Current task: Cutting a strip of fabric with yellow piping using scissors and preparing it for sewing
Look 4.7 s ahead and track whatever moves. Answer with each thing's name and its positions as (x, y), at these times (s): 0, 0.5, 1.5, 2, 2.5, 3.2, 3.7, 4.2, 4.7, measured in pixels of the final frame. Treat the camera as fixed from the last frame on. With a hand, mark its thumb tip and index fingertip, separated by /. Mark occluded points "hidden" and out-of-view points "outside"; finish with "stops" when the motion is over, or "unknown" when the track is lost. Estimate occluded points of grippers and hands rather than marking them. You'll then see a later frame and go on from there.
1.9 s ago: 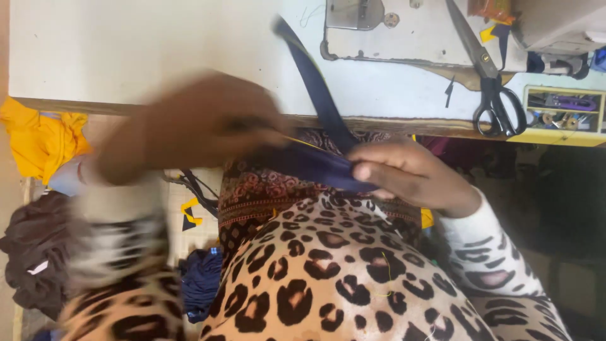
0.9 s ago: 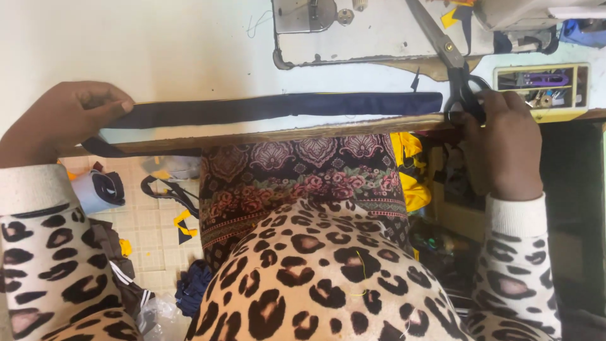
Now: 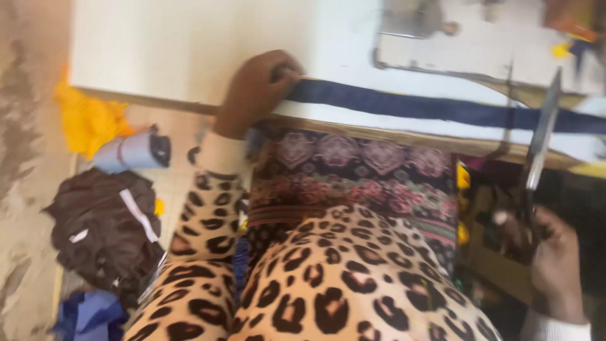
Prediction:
large black-handled tailor's scissors: (537, 166) (289, 150) (513, 107) outside outside (531, 156) (293, 128) (297, 121) (487, 93)
long navy fabric strip with yellow piping: (436, 108) (389, 101) (385, 163) (438, 166) (417, 106) (391, 101) (386, 96) (283, 71) (372, 146)
left hand: (296, 72)/(299, 73) (275, 74)/(281, 50) (393, 143)/(402, 114) (385, 158)/(382, 158) (231, 81)/(230, 85) (270, 71)/(262, 73) (274, 67)/(266, 71) (272, 63)/(265, 69) (371, 137)/(374, 132)
right hand: (498, 218)/(502, 223) (340, 184)/(321, 214) (396, 153)/(419, 153) (533, 161)/(556, 171) outside (486, 179)/(491, 182) (317, 166)/(306, 193) (309, 168)/(308, 178) (394, 145)/(418, 147)

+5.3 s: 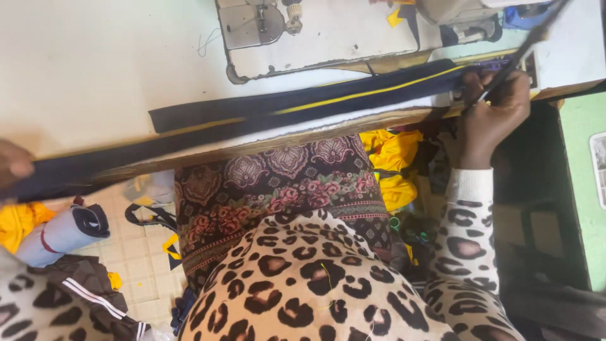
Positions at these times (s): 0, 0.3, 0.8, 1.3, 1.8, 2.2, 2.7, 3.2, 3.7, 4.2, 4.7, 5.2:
large black-handled tailor's scissors: (524, 49) (468, 45) (373, 120) (162, 168) (172, 162) (283, 91) (482, 66) (491, 33) (393, 118) (175, 176) (172, 173) (283, 103)
long navy fabric strip with yellow piping: (256, 124) (260, 104) (250, 102) (219, 109) (93, 125) (207, 170) (275, 146) (257, 108) (252, 110) (219, 119) (105, 133) (209, 180)
left hand: (35, 166)/(31, 185) (62, 119)/(61, 128) (80, 119)/(79, 126) (76, 118)/(81, 129) (68, 117)/(76, 126) (183, 162)/(189, 150) (150, 179)/(151, 188) (71, 126)/(74, 134) (81, 127)/(82, 135) (69, 128)/(76, 138) (73, 129)/(75, 141) (187, 179)/(197, 165)
right hand: (475, 76)/(485, 84) (455, 71)/(468, 82) (345, 161)/(355, 159) (184, 199)/(196, 228) (185, 201)/(203, 218) (239, 156)/(252, 142) (406, 107)/(426, 110) (451, 65)/(471, 76) (355, 144)/(365, 151) (197, 209)/(212, 234) (185, 212)/(200, 227) (243, 167)/(255, 152)

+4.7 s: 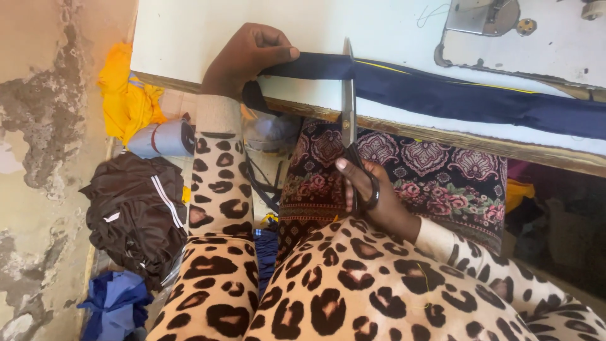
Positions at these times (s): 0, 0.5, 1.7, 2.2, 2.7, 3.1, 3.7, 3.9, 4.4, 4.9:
large black-handled tailor's scissors: (348, 125) (530, 100) outside (393, 156) (348, 122) (380, 107) outside outside outside outside
long navy fabric strip with yellow piping: (317, 66) (402, 146) (454, 104) (433, 98) (324, 69) (298, 63) (461, 149) (483, 149) (434, 107) (441, 104)
left hand: (298, 53)/(291, 64) (392, 136)/(399, 127) (288, 55)/(287, 58) (303, 53)/(296, 61) (303, 54)/(296, 64) (295, 53)/(297, 60) (393, 140)/(393, 137) (301, 129)/(297, 129) (231, 54)/(229, 46) (283, 58)/(279, 56)
right hand: (345, 166)/(345, 185) (442, 147)/(455, 137) outside (420, 209)/(406, 223) (346, 158)/(336, 181) (367, 165)/(365, 174) (546, 151)/(574, 163) outside outside (582, 212)/outside

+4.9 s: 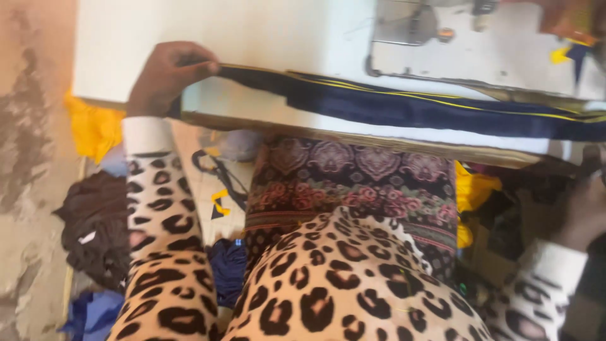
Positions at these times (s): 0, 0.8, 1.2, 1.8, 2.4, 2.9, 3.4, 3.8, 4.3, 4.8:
large black-handled tailor's scissors: (592, 161) (287, 129) (290, 129) (446, 76) outside outside (461, 140) (310, 159) (289, 128) (353, 99)
long navy fabric strip with yellow piping: (379, 102) (353, 93) (256, 71) (332, 154) (408, 141) (399, 100) (380, 99) (366, 95) (352, 88) (251, 72)
left hand: (219, 66)/(217, 64) (226, 62)/(224, 64) (223, 63)/(222, 66) (313, 181)/(314, 151) (230, 126)/(226, 126) (227, 59)/(225, 66) (239, 63)/(235, 72) (240, 59)/(233, 69) (241, 59)/(237, 69) (230, 74)/(240, 72)
right hand: (527, 197)/(587, 158) (294, 162)/(285, 191) (285, 168)/(295, 186) (371, 142)/(391, 142) outside outside (527, 188)/(552, 160) (326, 198)/(330, 220) (289, 167)/(287, 187) (332, 165)/(330, 166)

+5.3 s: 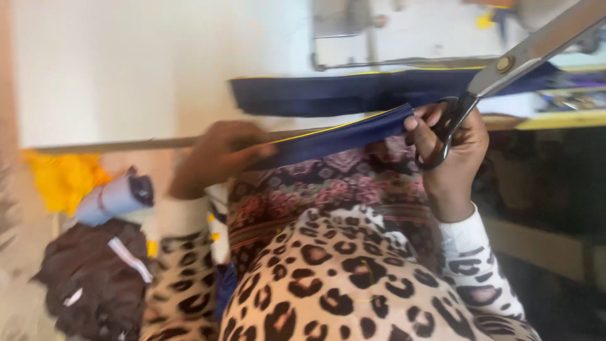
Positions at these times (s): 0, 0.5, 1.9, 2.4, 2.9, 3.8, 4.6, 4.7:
large black-handled tailor's scissors: (502, 68) outside (233, 136) (247, 137) (395, 73) (574, 57) (260, 179) (245, 175)
long navy fabric strip with yellow piping: (336, 139) (338, 97) (288, 92) (179, 92) (282, 142) (326, 101) (290, 99) (285, 99)
left hand: (272, 150)/(273, 145) (117, 98)/(118, 110) (175, 84)/(176, 98) (163, 81)/(173, 90) (264, 140)/(269, 132) (132, 89)/(131, 96) (150, 87)/(147, 98) (149, 87)/(149, 98)
right hand: (404, 116)/(431, 123) (579, 72)/(594, 80) (245, 171)/(245, 198) (252, 179)/(262, 194) (318, 138)/(336, 136) (552, 109)/(560, 95) (279, 218)/(288, 230) (260, 209)/(271, 225)

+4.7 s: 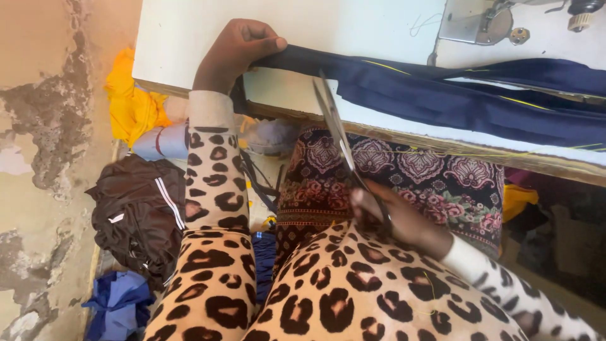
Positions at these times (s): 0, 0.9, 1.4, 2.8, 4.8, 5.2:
large black-handled tailor's scissors: (347, 156) (369, 111) outside hidden hidden outside
long navy fabric strip with yellow piping: (417, 90) (299, 58) (435, 151) (450, 96) (436, 204) (403, 211)
left hand: (287, 43)/(279, 54) (276, 61)/(286, 58) (414, 141)/(421, 131) (307, 53)/(301, 59) (263, 164)/(258, 179) (319, 119)/(297, 133)
right hand: (357, 194)/(354, 212) (358, 172)/(356, 185) (483, 161)/(513, 168) (578, 209)/(595, 201) outside outside

